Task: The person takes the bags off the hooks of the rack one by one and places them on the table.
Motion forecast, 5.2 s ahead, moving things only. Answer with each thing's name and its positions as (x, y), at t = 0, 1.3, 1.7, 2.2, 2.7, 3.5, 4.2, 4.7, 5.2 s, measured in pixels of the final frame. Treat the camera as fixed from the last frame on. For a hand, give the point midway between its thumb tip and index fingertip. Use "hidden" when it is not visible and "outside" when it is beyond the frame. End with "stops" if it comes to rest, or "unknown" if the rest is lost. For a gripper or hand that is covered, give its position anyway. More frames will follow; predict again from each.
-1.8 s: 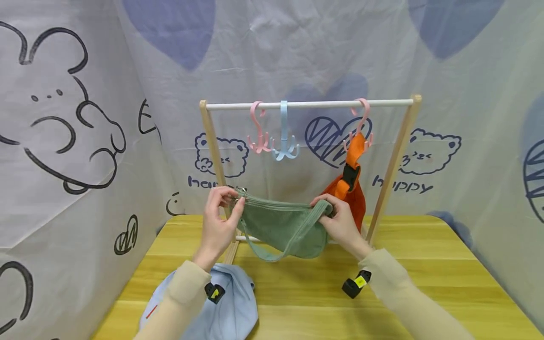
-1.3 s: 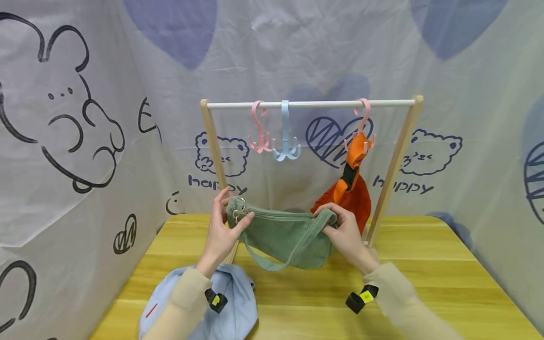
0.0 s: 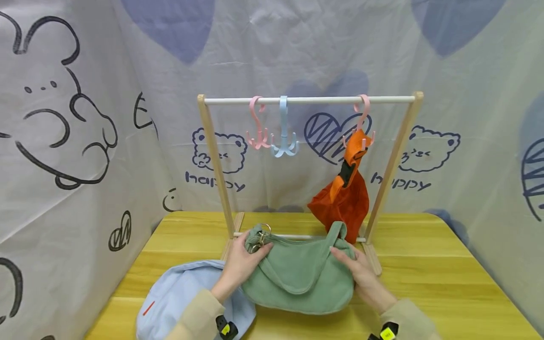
green shoulder bag: (299, 276) (314, 300) (311, 305) (302, 307) (294, 307) (298, 309) stops
light blue bag: (196, 301) (196, 301) (196, 301) (191, 299) (183, 300) stops
left hand: (267, 235) (261, 273) (245, 287) (240, 290) (234, 291) (232, 291) (239, 274) (272, 244) (290, 233)
right hand: (326, 242) (332, 268) (337, 270) (331, 275) (323, 277) (325, 278) (335, 262) (349, 228) (339, 220)

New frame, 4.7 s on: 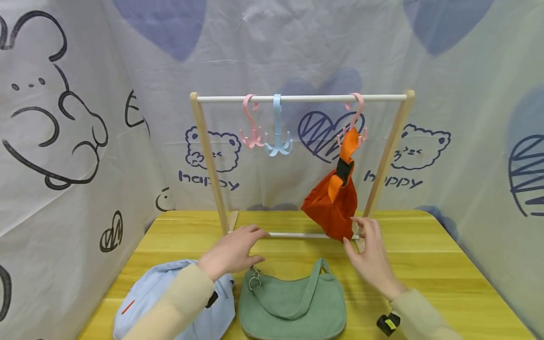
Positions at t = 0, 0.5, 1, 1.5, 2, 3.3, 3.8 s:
orange waist bag: (332, 204) (332, 204) (338, 206) (329, 211) (321, 216) (329, 231) (329, 226)
pink multi-prong hook: (355, 122) (355, 122) (355, 122) (348, 123) (332, 124) stops
left hand: (266, 243) (284, 232) (291, 221) (299, 204) (301, 204) (298, 207) (304, 199)
right hand: (342, 226) (333, 218) (325, 222) (313, 227) (302, 235) (344, 159) (339, 147)

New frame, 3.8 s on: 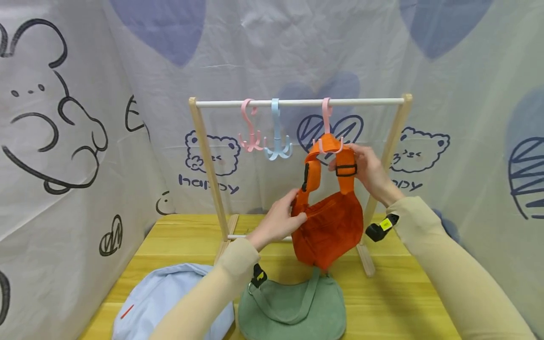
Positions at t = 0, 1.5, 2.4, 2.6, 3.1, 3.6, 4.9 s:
orange waist bag: (328, 230) (319, 222) (319, 216) (321, 216) (321, 210) (320, 218) (317, 247)
left hand: (303, 202) (314, 146) (318, 138) (319, 141) (318, 141) (319, 141) (328, 176)
right hand: (337, 150) (334, 144) (332, 140) (333, 141) (333, 142) (335, 144) (338, 217)

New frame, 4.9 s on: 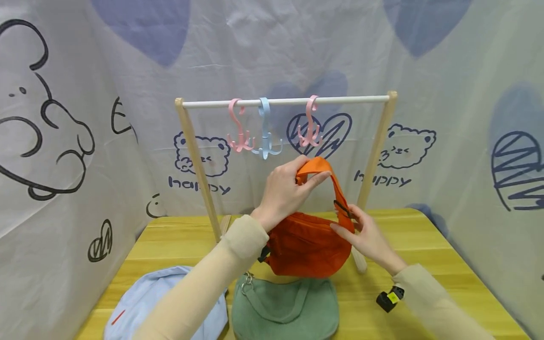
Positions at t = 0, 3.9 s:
orange waist bag: (308, 245) (322, 257)
left hand: (317, 174) (273, 225)
right hand: (329, 214) (353, 224)

